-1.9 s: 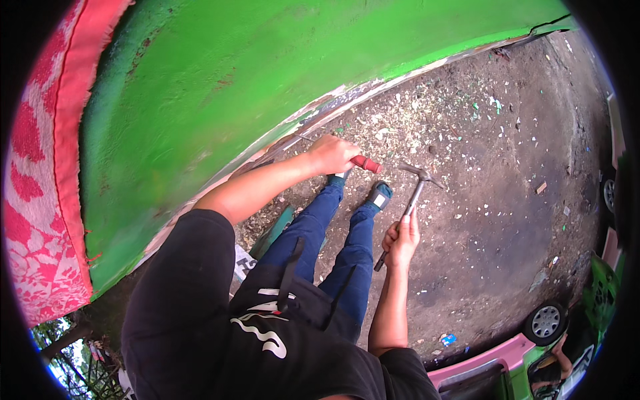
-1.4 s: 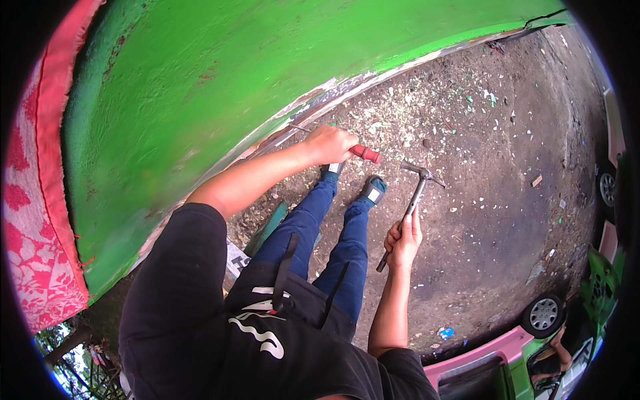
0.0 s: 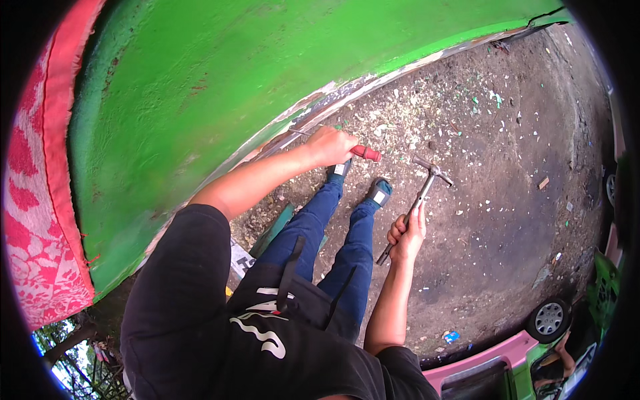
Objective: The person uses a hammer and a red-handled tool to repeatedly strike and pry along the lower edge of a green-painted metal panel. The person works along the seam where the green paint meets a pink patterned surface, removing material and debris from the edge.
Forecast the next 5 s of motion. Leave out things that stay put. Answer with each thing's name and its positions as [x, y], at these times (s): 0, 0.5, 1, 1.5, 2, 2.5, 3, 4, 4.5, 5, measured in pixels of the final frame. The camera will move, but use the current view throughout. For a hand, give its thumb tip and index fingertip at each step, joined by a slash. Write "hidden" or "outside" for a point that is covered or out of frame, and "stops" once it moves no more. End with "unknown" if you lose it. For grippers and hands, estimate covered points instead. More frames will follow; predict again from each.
metal hammer: [425, 190] [418, 187] [430, 189] [427, 185] [406, 172] [435, 181] [404, 179] [435, 186] [436, 185] [420, 179]
left hand: [351, 154]/[346, 148] [350, 152]/[346, 147] [352, 153]/[347, 148] [355, 145]/[352, 140] [355, 142]/[353, 137] [355, 147]/[350, 142] [354, 149]/[348, 144] [351, 149]/[347, 145] [353, 145]/[349, 140] [354, 143]/[350, 138]
right hand: [416, 209]/[421, 198] [408, 205]/[412, 194] [416, 207]/[423, 197] [419, 204]/[424, 193] [404, 196]/[408, 185] [425, 202]/[428, 189] [403, 201]/[406, 190] [425, 208]/[428, 193] [411, 205]/[414, 190] [409, 201]/[411, 187]

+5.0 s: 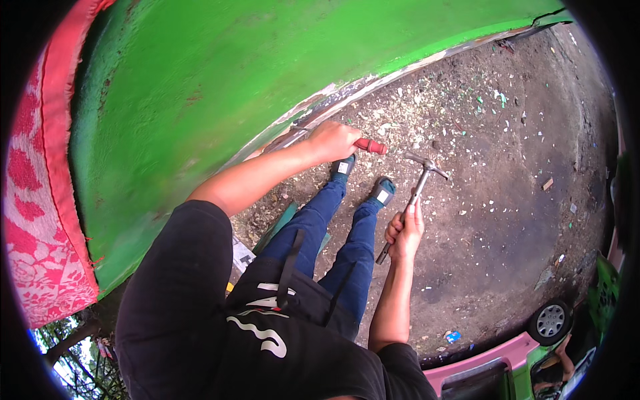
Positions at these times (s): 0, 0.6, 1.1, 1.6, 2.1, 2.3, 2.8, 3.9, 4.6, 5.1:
metal hammer: [421, 183] [427, 187] [405, 182] [416, 187] [404, 178] [405, 178] [420, 193] [478, 219] [405, 148] [411, 116]
red-handled chisel tool: [361, 143] [363, 143] [359, 145] [362, 143] [361, 138] [359, 142] [335, 166] [272, 184] [254, 166] [262, 183]
left hand: [355, 146]/[352, 141] [356, 146]/[353, 141] [353, 148]/[350, 143] [356, 147]/[352, 141] [354, 140]/[350, 137] [351, 144]/[349, 140] [334, 167]/[333, 164] [284, 193]/[284, 178] [260, 173]/[260, 162] [268, 189]/[261, 176]
right hand: [410, 205]/[412, 191] [416, 210]/[419, 196] [398, 205]/[400, 191] [409, 211]/[411, 196] [400, 203]/[403, 190] [406, 204]/[408, 189] [410, 221]/[414, 203] [461, 262]/[469, 258] [422, 199]/[439, 194] [449, 153]/[452, 132]

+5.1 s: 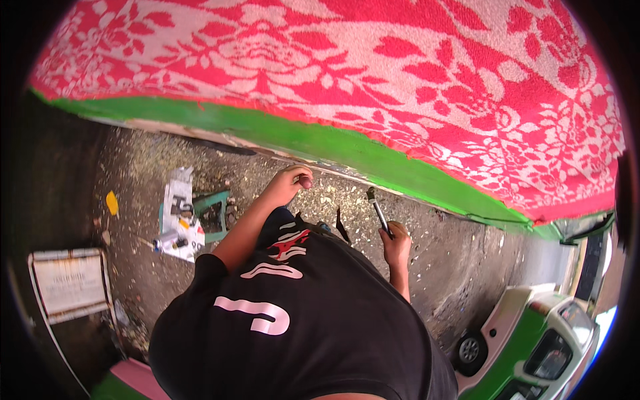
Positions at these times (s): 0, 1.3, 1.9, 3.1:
metal hammer: [378, 210] [333, 220] [337, 247] [368, 240]
red-handled chisel tool: [304, 180] [230, 214] [229, 199] [259, 207]
left hand: [302, 185]/[309, 178] [229, 216]/[233, 208] [232, 202]/[235, 198] [262, 209]/[268, 205]
right hand: [381, 231]/[387, 226] [322, 237]/[337, 248] [329, 264]/[331, 270] [360, 249]/[366, 260]

